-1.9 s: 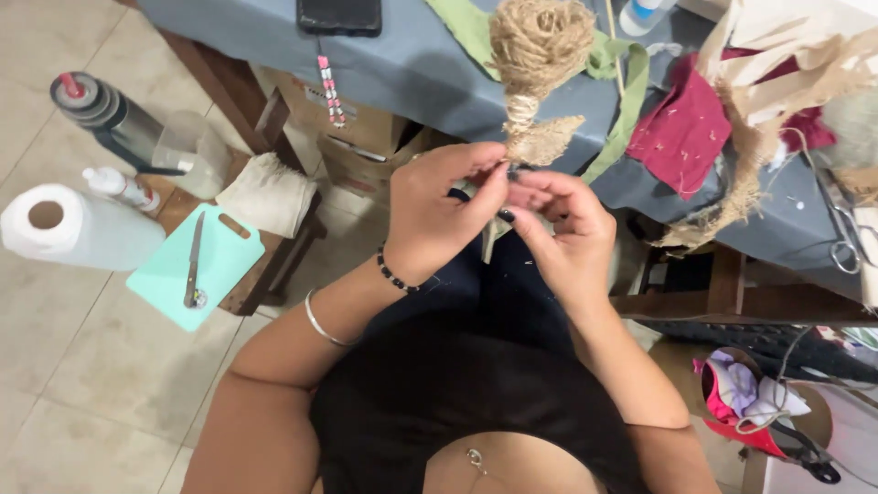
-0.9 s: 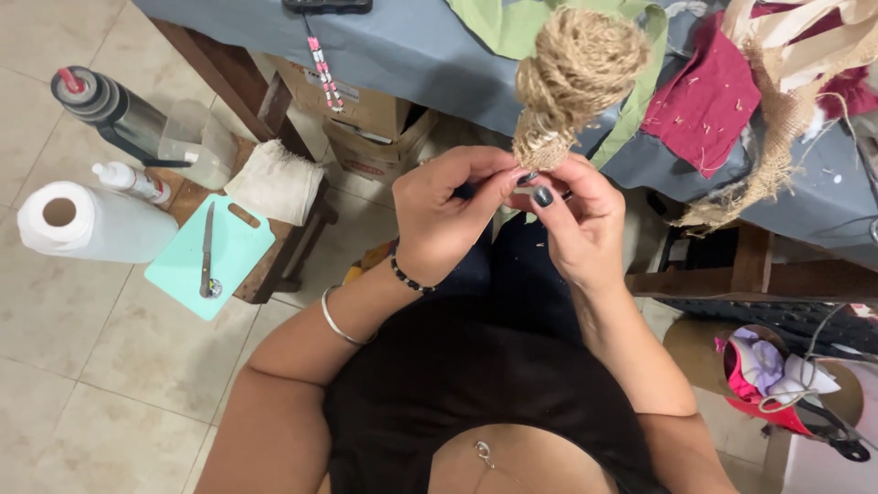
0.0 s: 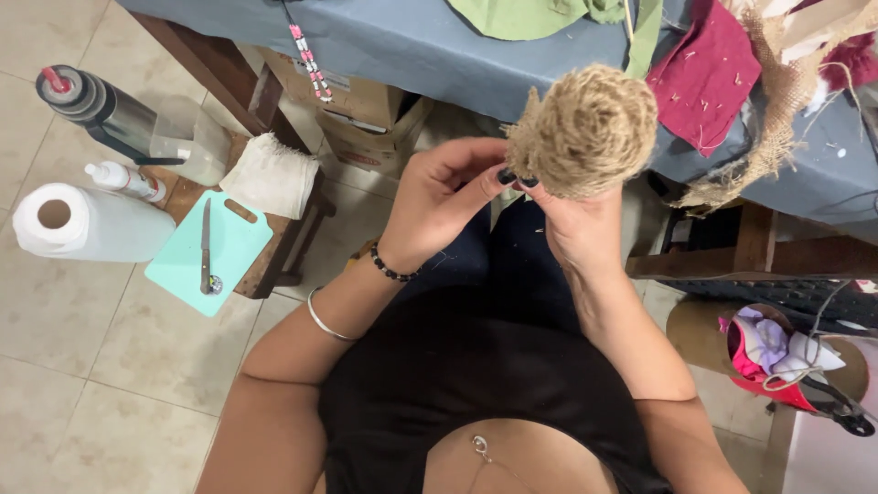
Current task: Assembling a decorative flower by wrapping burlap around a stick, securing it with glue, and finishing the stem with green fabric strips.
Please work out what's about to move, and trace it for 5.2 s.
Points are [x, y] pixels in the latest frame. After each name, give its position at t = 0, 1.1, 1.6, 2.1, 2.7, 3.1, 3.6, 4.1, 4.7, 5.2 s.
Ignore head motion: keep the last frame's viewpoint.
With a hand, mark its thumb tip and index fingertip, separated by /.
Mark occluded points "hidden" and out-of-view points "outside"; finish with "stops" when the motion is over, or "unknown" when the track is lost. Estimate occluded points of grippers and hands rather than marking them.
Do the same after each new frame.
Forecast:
burlap flower on a wooden stick: [579, 134] [492, 80] [496, 90] [528, 147] [520, 113] [493, 91] [503, 82] [532, 101] [536, 112] [480, 88]
left hand: [514, 167]/[518, 152] [494, 163]/[498, 161] [490, 169]/[494, 172] [500, 184]/[504, 183] [487, 180]/[488, 163] [482, 169]/[481, 155] [484, 171]/[476, 161] [483, 172]/[480, 165] [491, 190]/[490, 181] [487, 167]/[491, 166]
right hand: [516, 171]/[532, 155] [502, 190]/[505, 188] [496, 200]/[499, 197] [507, 198]/[534, 166] [486, 200]/[497, 187] [506, 172]/[521, 159] [505, 181]/[508, 163] [505, 180]/[517, 167] [511, 180]/[522, 169] [514, 175]/[522, 157]

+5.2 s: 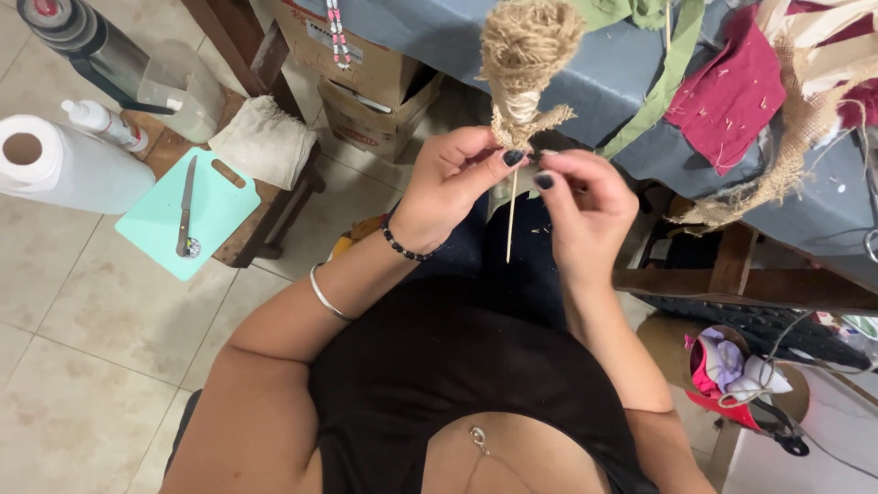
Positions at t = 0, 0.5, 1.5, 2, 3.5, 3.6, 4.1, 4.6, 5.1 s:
burlap flower on a wooden stick: [524, 71] [529, 75] [410, 11] [434, 22] [535, 64] [549, 75] [551, 77] [556, 82] [566, 97]
long green fabric strip: [667, 85] [667, 85] [676, 79] [680, 75] [613, 158] [610, 164] [588, 177] [543, 206] [536, 205]
left hand: [518, 154]/[522, 154] [521, 167]/[511, 167] [436, 116]/[449, 111] [460, 131]/[471, 115] [529, 152]/[545, 137] [535, 163]/[545, 144] [532, 158]/[535, 145] [531, 155]/[525, 156] [533, 162]/[526, 137]
right hand: [542, 166]/[552, 149] [517, 171]/[526, 164] unknown

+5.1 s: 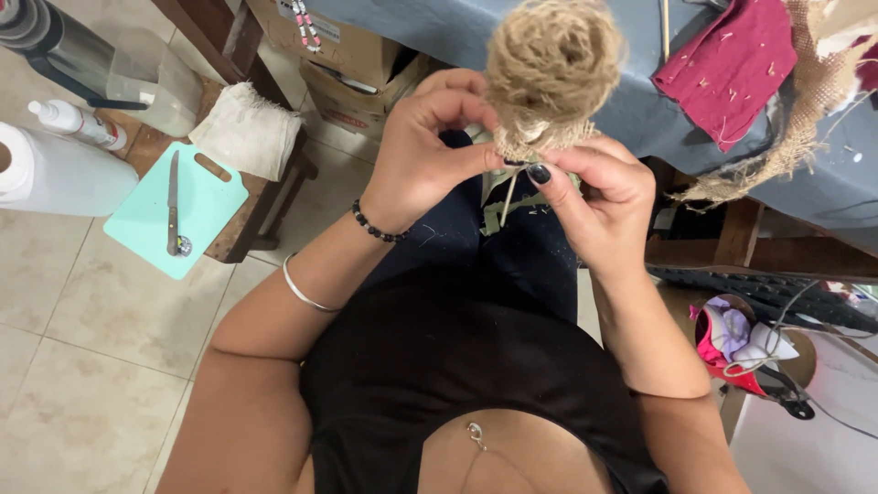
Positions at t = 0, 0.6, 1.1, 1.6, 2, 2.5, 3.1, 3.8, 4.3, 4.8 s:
burlap flower on a wooden stick: [549, 80] [552, 55] [567, 55] [586, 67] [552, 59] [578, 62] [576, 49] [599, 53] [585, 53] [597, 40]
long green fabric strip: [519, 203] [511, 183] [506, 208] [499, 215] [544, 206] [545, 203] [521, 191] [515, 174] [516, 160] [517, 170]
left hand: [515, 153]/[507, 126] [519, 139]/[511, 131] [515, 134]/[517, 130] [498, 125]/[504, 125] [508, 136]/[516, 130] [516, 142]/[504, 113] [510, 130]/[508, 115] [501, 99]/[505, 107] [501, 109]/[502, 130] [507, 94]/[510, 90]
right hand: [542, 171]/[543, 156] [534, 149]/[540, 137] [539, 151]/[538, 139] [521, 172]/[525, 170] [552, 134]/[551, 126] [530, 143]/[533, 138] [533, 140]/[541, 128] [531, 123]/[532, 111] [533, 124]/[531, 116] [538, 107]/[527, 99]

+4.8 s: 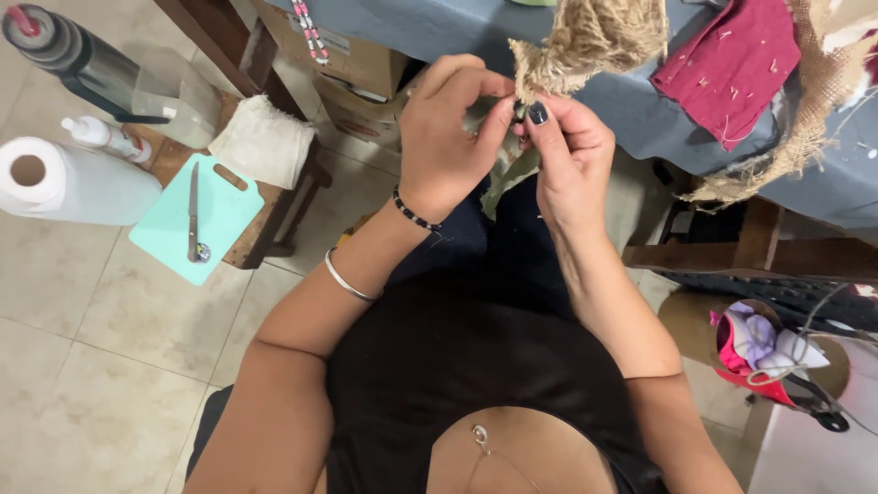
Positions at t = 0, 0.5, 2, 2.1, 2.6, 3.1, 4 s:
burlap flower on a wooden stick: [590, 44] [643, 28] [642, 12] [635, 10] [624, 6] [650, 12] [681, 23]
long green fabric strip: [516, 173] [559, 179] [562, 183] [561, 178] [528, 181] [557, 168] [560, 162]
left hand: [503, 98]/[506, 95] [571, 99]/[572, 92] [567, 85]/[568, 85] [559, 82]/[565, 79] [544, 78]/[556, 64] [563, 95]/[577, 82] [569, 104]/[571, 96]
right hand: [535, 111]/[524, 103] [581, 103]/[561, 97] [589, 87]/[582, 97] [586, 86]/[582, 90] [569, 97]/[568, 74] [587, 93]/[581, 88] [595, 98]/[590, 94]

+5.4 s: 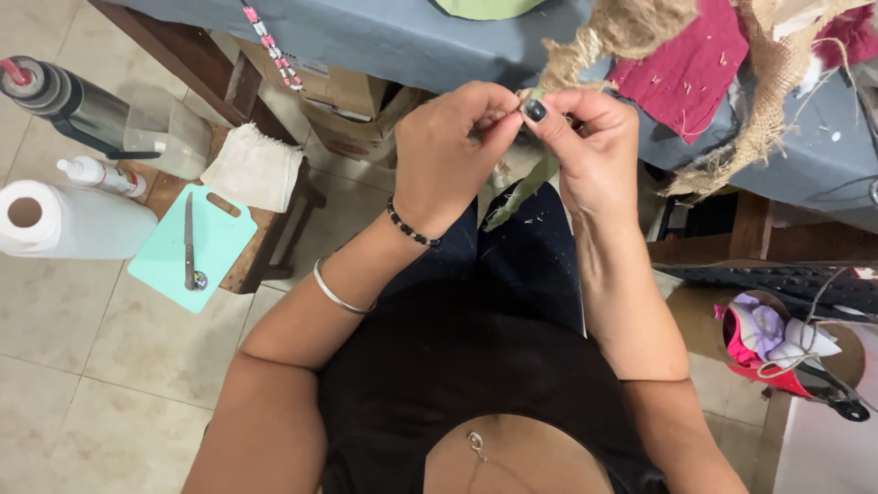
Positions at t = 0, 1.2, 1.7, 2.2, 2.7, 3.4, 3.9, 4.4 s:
burlap flower on a wooden stick: [610, 33] [505, 38] [488, 47] [493, 47] [484, 49] [482, 56] [504, 58] [451, 54]
long green fabric strip: [532, 178] [503, 190] [494, 172] [494, 184] [529, 168] [508, 184] [491, 210] [492, 214]
left hand: [512, 112]/[510, 113] [485, 120]/[493, 125] [483, 126]/[488, 114] [486, 124]/[505, 109] [492, 117]/[485, 117] [497, 125]/[493, 124] [488, 137]/[493, 156] [489, 123]/[482, 114]
right hand: [530, 107]/[537, 99] [517, 138]/[506, 112] [500, 135]/[503, 119] [499, 151]/[501, 125] [516, 145]/[509, 137] [500, 137]/[502, 143] [498, 149]/[495, 157] [487, 150]/[498, 158]

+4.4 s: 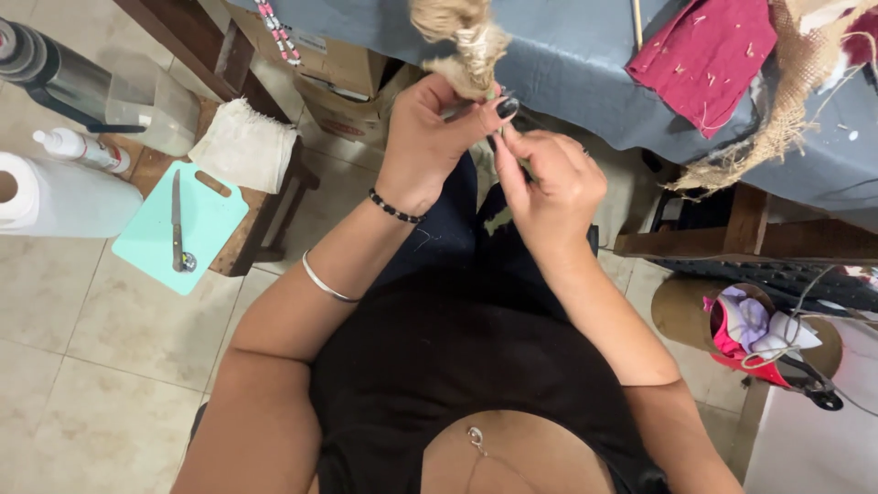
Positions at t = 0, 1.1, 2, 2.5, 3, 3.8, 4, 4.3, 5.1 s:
burlap flower on a wooden stick: [466, 33] [471, 32] [464, 38] [480, 43] [454, 45] [450, 48] [451, 44] [468, 40] [450, 34]
long green fabric strip: [502, 206] [508, 166] [490, 150] [478, 169] [507, 165] [475, 146] [493, 172] [504, 174] [495, 174]
left hand: [503, 109]/[496, 99] [488, 114]/[486, 113] [472, 111]/[492, 120] [472, 134]/[480, 160] [462, 121]/[481, 131] [464, 130]/[476, 136] [467, 140]/[488, 136] [473, 132]/[473, 146] [472, 118]/[463, 128]
right hand: [500, 139]/[510, 147] [479, 150]/[499, 149] [509, 134]/[501, 154] [473, 173]/[480, 173] [490, 156]/[490, 152] [487, 157]/[480, 151] [481, 158]/[477, 151] [471, 159]/[490, 167] [485, 165]/[489, 172]

